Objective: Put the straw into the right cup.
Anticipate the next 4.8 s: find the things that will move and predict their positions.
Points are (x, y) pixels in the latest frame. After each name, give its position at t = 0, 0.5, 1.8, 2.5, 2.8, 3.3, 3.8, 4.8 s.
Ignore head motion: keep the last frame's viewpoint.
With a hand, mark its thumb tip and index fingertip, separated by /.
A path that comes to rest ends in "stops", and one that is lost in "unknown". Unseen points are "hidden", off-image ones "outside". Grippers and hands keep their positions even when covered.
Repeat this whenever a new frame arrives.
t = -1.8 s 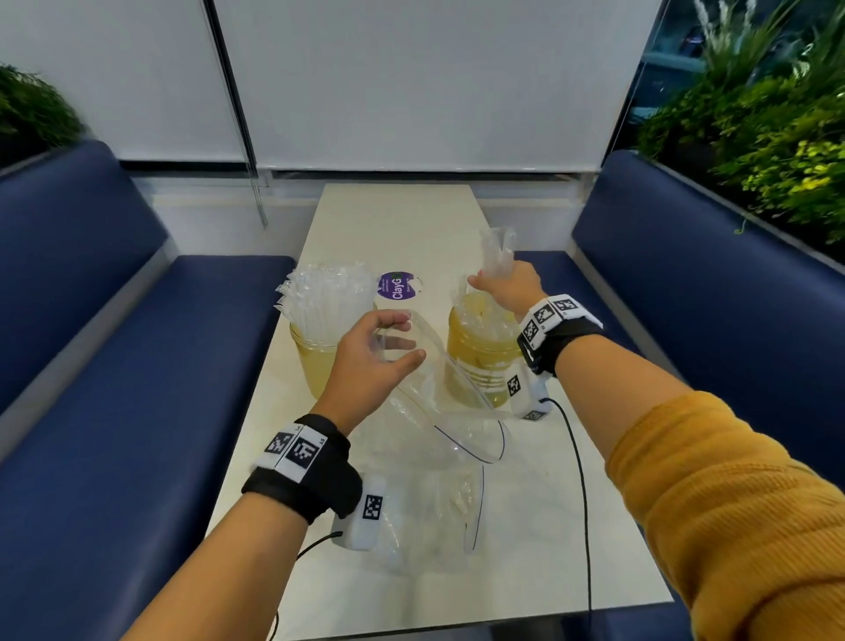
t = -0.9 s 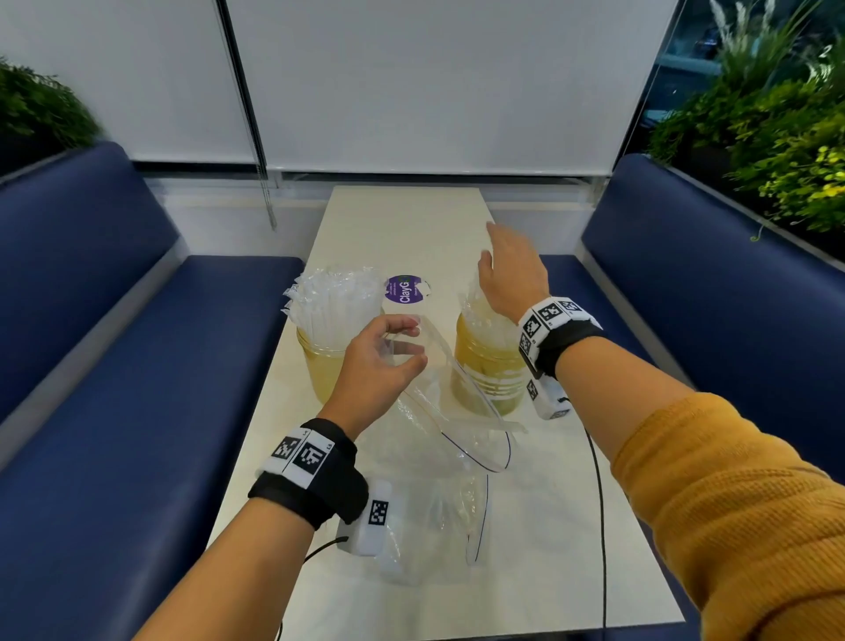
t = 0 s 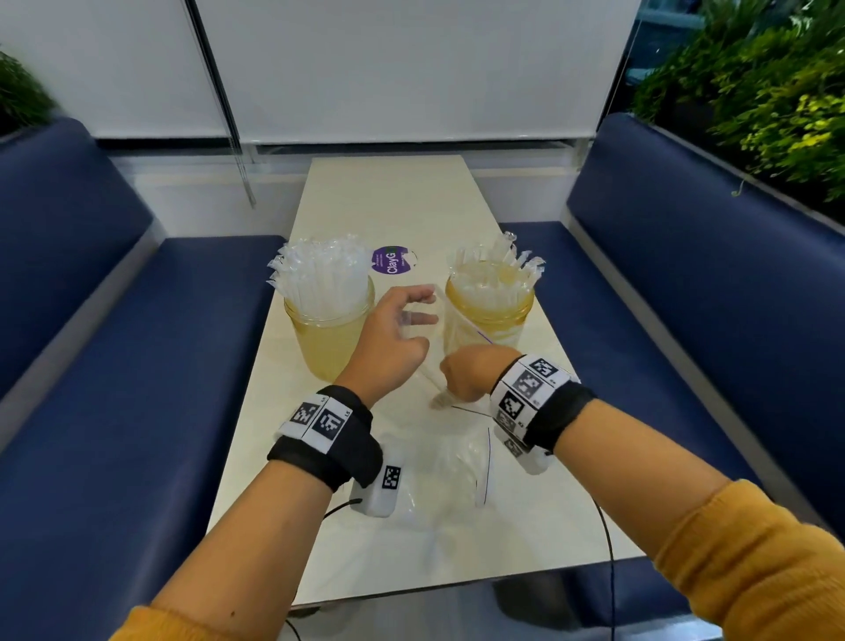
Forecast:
clear zip plastic bag: (442, 370) (441, 374) (431, 388) (427, 392) (443, 400) (439, 374) (438, 369) (436, 360)
bunch of wrapped straws: hidden hidden (406, 303) (397, 275) (425, 213) (511, 201) (496, 229) hidden
left hand: (418, 344)/(432, 292) (411, 347)/(426, 294) (428, 308)/(420, 324) (414, 297)/(418, 290) (445, 326)/(411, 313) (402, 331)/(404, 293) (401, 324)/(406, 291) (412, 338)/(437, 282)
right hand: (438, 394)/(452, 373) (463, 377)/(441, 355) (387, 233)/(369, 236) (357, 279)/(372, 295) (393, 152)/(404, 187) (487, 164)/(485, 193) (483, 199)/(502, 158) (427, 365)/(439, 353)

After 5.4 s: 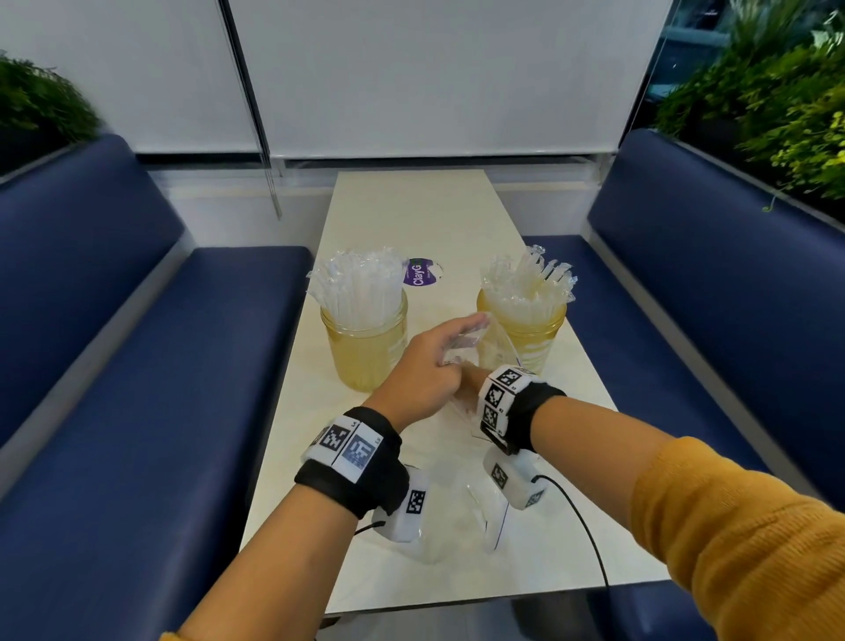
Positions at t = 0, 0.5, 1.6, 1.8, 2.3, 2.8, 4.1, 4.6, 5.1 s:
clear zip plastic bag: (465, 383) (486, 397) (492, 408) (486, 393) (483, 385) (485, 381) (485, 393) (498, 402) (482, 393)
bunch of wrapped straws: hidden (474, 347) (492, 205) (591, 99) (539, 244) hidden hidden hidden hidden
bunch of wrapped straws: hidden hidden hidden hidden hidden hidden hidden (482, 347) (448, 301)
left hand: (450, 367)/(484, 317) (489, 380)/(473, 306) (489, 332)/(466, 315) (477, 340)/(461, 309) (460, 330)/(449, 302) (461, 326)/(455, 296) (470, 362)/(474, 309) (497, 362)/(476, 337) (463, 327)/(461, 312)

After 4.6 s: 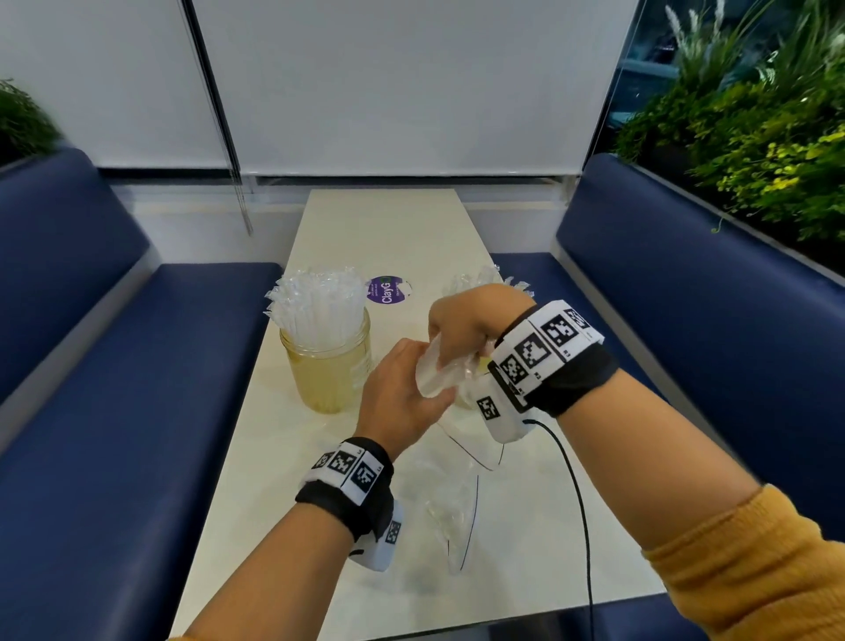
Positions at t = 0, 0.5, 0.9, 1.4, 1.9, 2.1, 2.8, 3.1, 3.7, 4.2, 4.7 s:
clear zip plastic bag: (456, 423) (440, 414) (435, 423) (442, 412) (442, 411) (442, 412) (449, 410) (449, 411) (442, 399) (450, 425) (452, 413)
bunch of wrapped straws: (438, 367) (404, 322) (424, 274) (529, 223) (496, 266) (492, 259) hidden hidden hidden hidden hidden
bunch of wrapped straws: hidden hidden hidden hidden hidden hidden hidden hidden hidden (476, 384) (549, 204)
left hand: (455, 382)/(434, 357) (420, 347)/(419, 332) (431, 367)/(407, 348) (422, 360)/(407, 336) (420, 360)/(406, 333) (420, 358)/(406, 331) (412, 373)/(421, 328) (416, 383)/(429, 327) (418, 400)/(443, 336) (415, 390)/(437, 339) (412, 349)/(440, 336)
right hand: (443, 359)/(450, 352) (360, 335)/(389, 292) (401, 240)/(404, 233) (527, 170)/(529, 160) (474, 259)/(489, 248) (480, 245)/(497, 198) (471, 274)/(468, 279) (427, 338)/(440, 363) (435, 457)/(431, 434) (527, 385)/(498, 374) (503, 252)/(510, 253)

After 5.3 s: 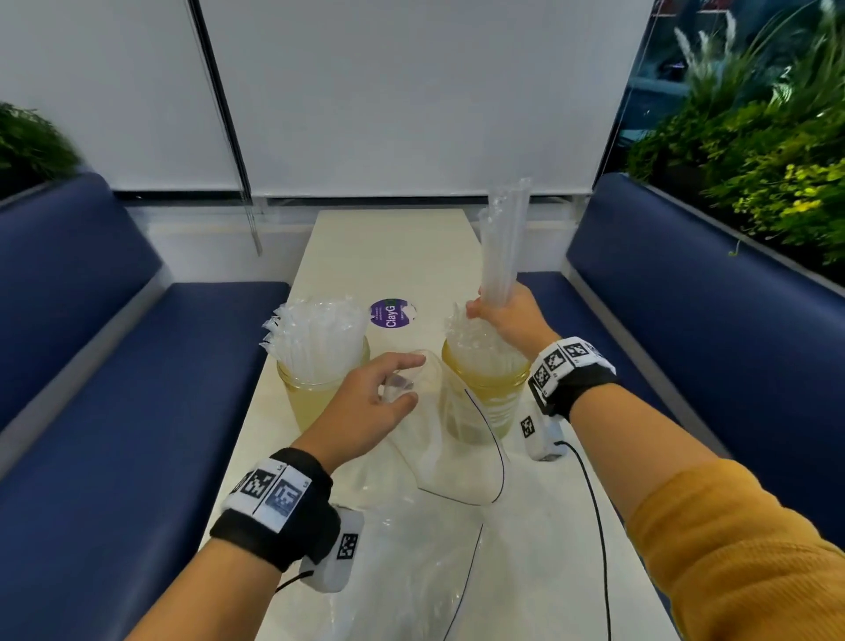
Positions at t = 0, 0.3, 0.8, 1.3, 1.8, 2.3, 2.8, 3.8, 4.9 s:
clear zip plastic bag: (449, 439) (461, 445) (466, 450) stops
bunch of wrapped straws: (499, 264) (489, 264) (490, 260) (500, 264) (497, 266) (508, 262) (516, 259) (496, 268) (490, 261)
left hand: (414, 392)/(426, 358) (439, 403)/(450, 385) (545, 239)/(486, 187) (533, 222)/(519, 219) (527, 224)/(517, 223) (535, 285)/(509, 270) (482, 345)/(490, 332) (538, 202)/(510, 197) (510, 191)/(513, 191)
right hand: (468, 309)/(480, 298) (464, 304)/(475, 300) (462, 304)/(474, 282) (462, 324)/(494, 326) (472, 312)/(491, 306) (488, 291)/(484, 296) (483, 282)/(490, 273) (454, 284)/(473, 263) (464, 292)/(472, 280)

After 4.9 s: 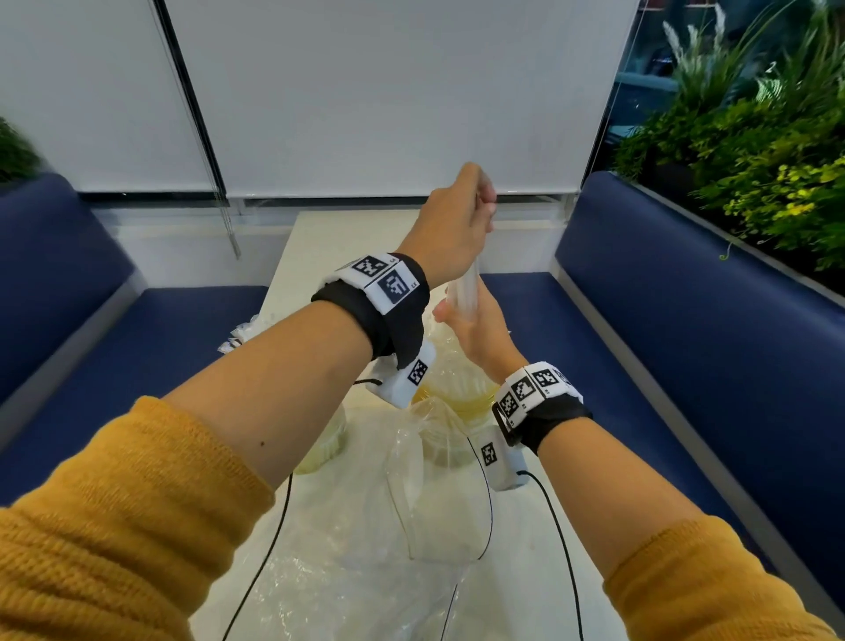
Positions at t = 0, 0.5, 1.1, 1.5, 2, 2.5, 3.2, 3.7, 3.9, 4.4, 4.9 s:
clear zip plastic bag: (436, 489) (436, 489) (436, 489) (436, 489) (436, 489) (436, 489) (436, 489) (436, 489) (436, 489) (437, 503) (420, 514)
left hand: (484, 202)/(487, 202) (469, 195)/(474, 200) (476, 207)/(486, 214) (472, 205)/(477, 218) (490, 225)/(480, 241) (494, 257)/(479, 228) (484, 313)/(480, 306) (461, 345)/(442, 330) (446, 345)/(429, 309) (447, 462)/(431, 450) (379, 481)/(425, 436)
right hand: (439, 309)/(448, 296) (431, 323)/(442, 316) (439, 339)/(446, 325) (440, 319)/(440, 312) (437, 326)/(443, 324) (441, 328)/(449, 328) (464, 278)/(458, 261) (450, 325)/(442, 304) (449, 322)/(444, 304) (446, 321)/(448, 304) (400, 518)/(378, 488)

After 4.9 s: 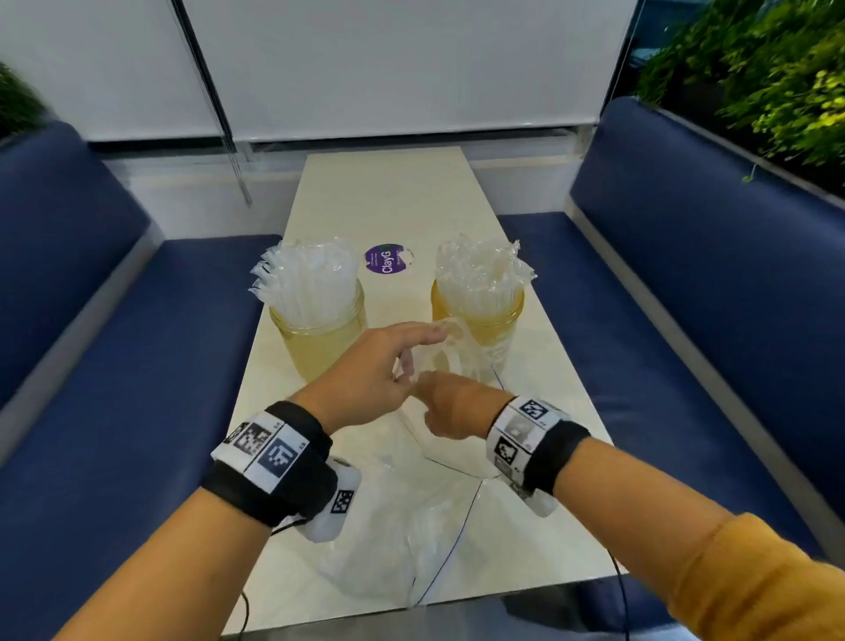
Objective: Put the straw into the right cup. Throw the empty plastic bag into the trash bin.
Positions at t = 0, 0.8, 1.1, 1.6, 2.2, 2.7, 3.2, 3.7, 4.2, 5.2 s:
clear zip plastic bag: (446, 403) (439, 423) (442, 406) (445, 412) (449, 418) (451, 411) (452, 412) (421, 402) (370, 375) (396, 461)
few wrapped straws: hidden hidden (436, 355) (525, 191) (500, 235) hidden hidden hidden hidden hidden
left hand: (409, 374)/(450, 335) (393, 405)/(440, 359) (390, 379)/(415, 335) (400, 391)/(420, 354) (413, 385)/(429, 354) (419, 383)/(438, 351) (421, 398)/(440, 352) (364, 390)/(386, 375) (310, 377)/(298, 300) (334, 451)/(300, 403)
right hand: (427, 415)/(405, 393) (412, 404)/(395, 397) (410, 324)/(418, 342) (520, 138)/(519, 149) (476, 229)/(486, 188) (451, 228)/(453, 200) (478, 245)/(485, 223) (456, 314)/(450, 318) (476, 325)/(475, 307) (439, 485)/(447, 446)

